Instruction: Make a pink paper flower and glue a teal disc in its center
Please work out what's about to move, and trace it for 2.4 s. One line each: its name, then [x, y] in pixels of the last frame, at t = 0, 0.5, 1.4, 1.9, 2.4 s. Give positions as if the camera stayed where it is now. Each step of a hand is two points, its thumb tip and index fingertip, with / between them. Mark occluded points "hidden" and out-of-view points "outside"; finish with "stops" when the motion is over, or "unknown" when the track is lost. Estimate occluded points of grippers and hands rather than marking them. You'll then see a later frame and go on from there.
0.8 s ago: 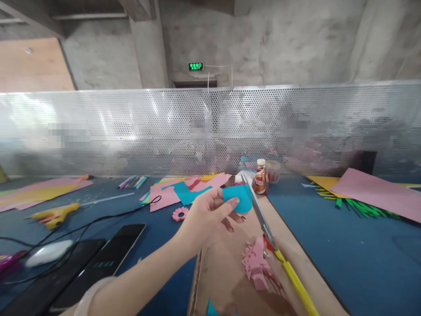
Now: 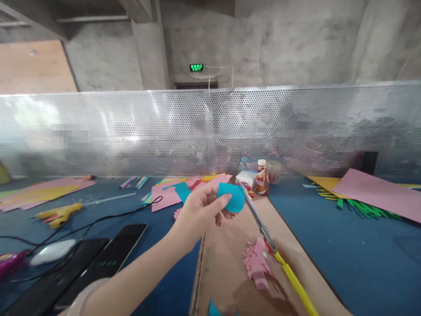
teal paper disc: [232, 197] [225, 193] [224, 193] [227, 189] hidden
left hand: [233, 194]/[234, 198] [226, 188]/[226, 195] [232, 192]/[229, 202] [217, 181]/[225, 201] [222, 192]/[224, 201]
right hand: [269, 255]/[261, 254] [259, 244]/[269, 267] [260, 235]/[259, 263] [269, 252]/[261, 254] unknown

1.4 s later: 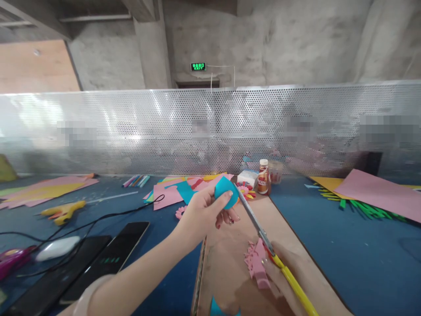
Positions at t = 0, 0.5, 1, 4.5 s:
left hand: [234, 191]/[231, 201] [219, 181]/[228, 201] [224, 192]/[226, 201] [235, 197]/[233, 218]
right hand: [262, 235]/[260, 263] [271, 252]/[263, 254] unknown

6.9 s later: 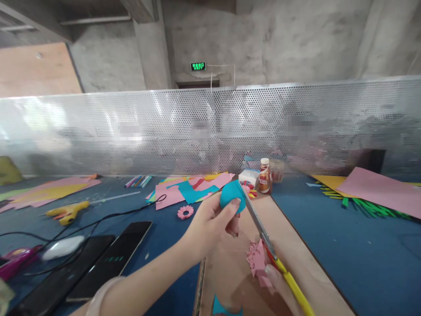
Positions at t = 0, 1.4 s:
right hand: [259, 245]/[255, 252] [269, 260]/[262, 253]

